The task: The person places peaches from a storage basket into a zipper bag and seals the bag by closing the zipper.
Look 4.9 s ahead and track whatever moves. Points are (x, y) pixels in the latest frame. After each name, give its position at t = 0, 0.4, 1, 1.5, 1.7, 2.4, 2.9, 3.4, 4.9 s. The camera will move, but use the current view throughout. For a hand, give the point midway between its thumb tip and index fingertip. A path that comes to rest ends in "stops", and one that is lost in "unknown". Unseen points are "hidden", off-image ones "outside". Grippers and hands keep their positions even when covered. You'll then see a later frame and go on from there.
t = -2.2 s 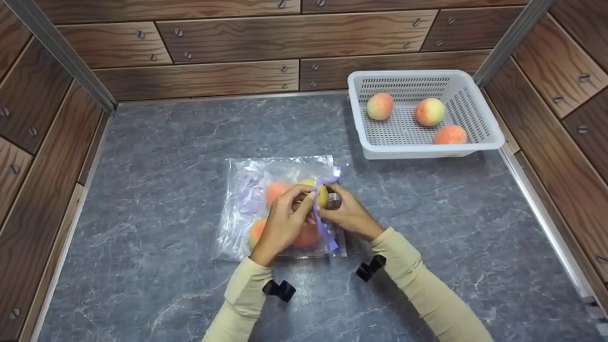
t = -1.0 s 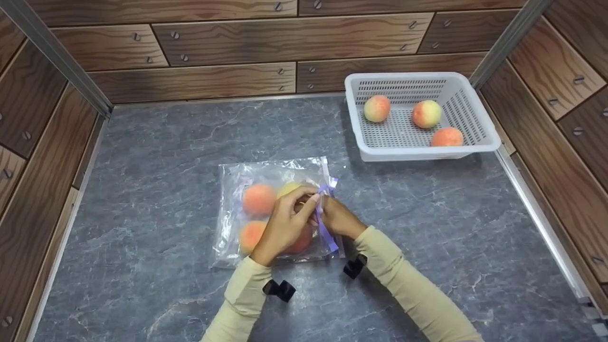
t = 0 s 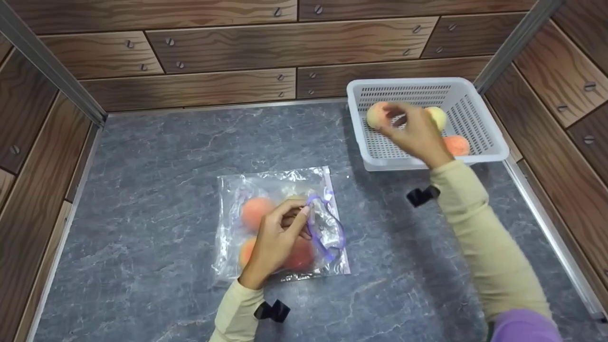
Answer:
pink and pale yellow peach: (379, 116) (379, 116) (380, 120) (392, 137) (392, 134) (389, 131) (338, 214) (323, 229) (319, 247)
left hand: (321, 211) (320, 210) (320, 209) (319, 208) (319, 208) (320, 212) (321, 212) (322, 212) (334, 216)
right hand: (386, 126) (397, 105) (385, 121) (392, 141) (394, 136) (398, 128) (352, 210) (336, 227) (331, 246)

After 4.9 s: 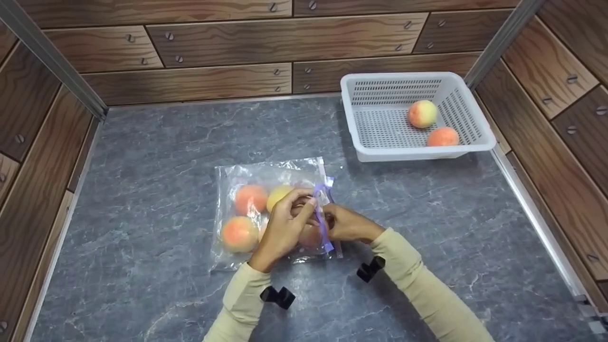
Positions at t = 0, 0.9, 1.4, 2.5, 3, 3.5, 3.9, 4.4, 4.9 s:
clear bag with purple zipper: (275, 215) (273, 216) (269, 210) (297, 189) (303, 180) (321, 182) (319, 194) stops
yellow peach: (281, 200) (277, 197) hidden (279, 196) (287, 195) (304, 202) (288, 212) (291, 214) (288, 208)
pink and pale yellow peach: (313, 232) (311, 224) (299, 206) (272, 161) (264, 174) (285, 187) (282, 190) (286, 189) (315, 189)
left hand: (326, 201) (317, 195) (288, 179) (270, 181) (250, 185) (275, 186) stops
right hand: (325, 232) (324, 241) (303, 223) (333, 158) (345, 143) (379, 146) (397, 162) (397, 158) (283, 172)

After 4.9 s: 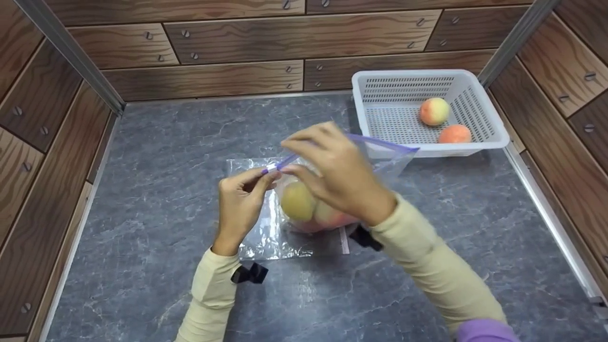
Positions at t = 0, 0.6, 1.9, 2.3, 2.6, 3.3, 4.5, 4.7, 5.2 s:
clear bag with purple zipper: (333, 187) (334, 183) (330, 186) (331, 188) (328, 189) (327, 189) (315, 180) (321, 162) (288, 133)
yellow peach: (299, 200) (300, 202) (300, 201) (300, 200) (297, 199) (294, 199) (294, 187) (293, 167) (264, 135)
pink and pale yellow peach: (326, 182) (364, 182) hidden hidden (360, 190) (362, 190) (365, 193) (366, 191) (327, 176)
left hand: (286, 178) (286, 179) (285, 176) (283, 175) (276, 175) (272, 174) (248, 176) (239, 183) (288, 190)
right hand: (296, 163) (285, 173) (308, 168) (325, 166) (355, 160) (409, 156) (356, 155) (355, 140) (328, 104)

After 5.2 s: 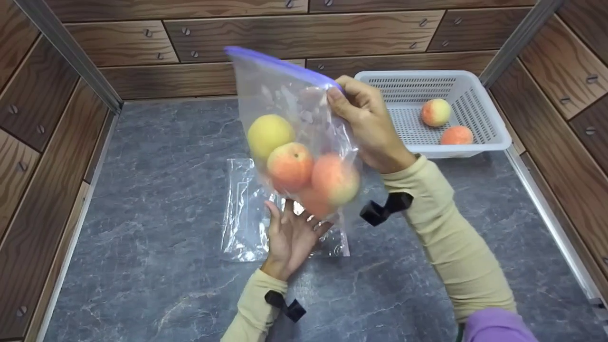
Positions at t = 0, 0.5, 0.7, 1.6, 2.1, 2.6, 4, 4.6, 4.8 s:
clear bag with purple zipper: (295, 135) (269, 123) (265, 128) (264, 144) (264, 144) (264, 136) stops
clear bag with pink zipper: (286, 209) (286, 209) (286, 209) (286, 209) (286, 209) (286, 209) (307, 218) (327, 229) (320, 228)
yellow peach: (271, 137) (251, 104) (253, 112) (257, 122) (257, 117) stops
pink and pale yellow peach: (335, 179) (271, 159) (260, 158) (255, 165) stops
left hand: (291, 192) (248, 164) (240, 160) (230, 154) (248, 170) (313, 240) (276, 187) (324, 222) (350, 227)
right hand: (334, 106) (319, 117) (314, 129) (313, 158) (323, 169) (335, 218) (361, 219) (381, 220) (371, 219)

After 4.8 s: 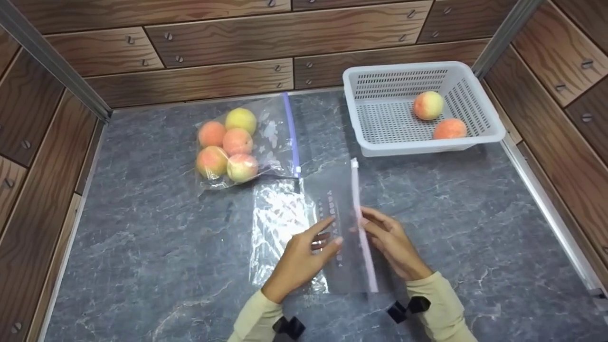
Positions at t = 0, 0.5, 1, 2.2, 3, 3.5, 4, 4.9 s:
clear bag with pink zipper: (310, 233) (294, 235) (285, 237) (293, 241) (305, 242) (307, 234) (304, 231) (300, 228)
left hand: (343, 229) (332, 216) (329, 218) (319, 229) (281, 234) (310, 223) stops
right hand: (365, 219) (334, 225) (330, 224) (341, 220) (369, 218) (370, 193) (448, 115) (449, 136)

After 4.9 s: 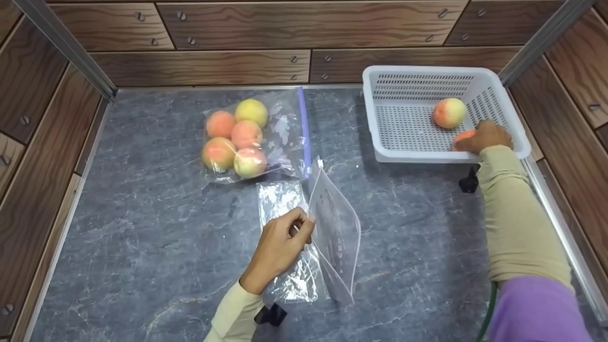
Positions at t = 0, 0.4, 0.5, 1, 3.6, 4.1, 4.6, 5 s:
clear bag with pink zipper: (309, 237) (308, 235) (308, 236) (308, 236) (298, 242) stops
orange-red peach: (469, 142) (489, 119) (496, 108) (460, 90) hidden (269, 222) (262, 231) (262, 231)
left hand: (321, 229) (320, 232) (320, 232) (323, 230) (342, 234) (340, 233) (325, 220) (320, 222)
right hand: (469, 147) (494, 117) (499, 107) (478, 94) unknown

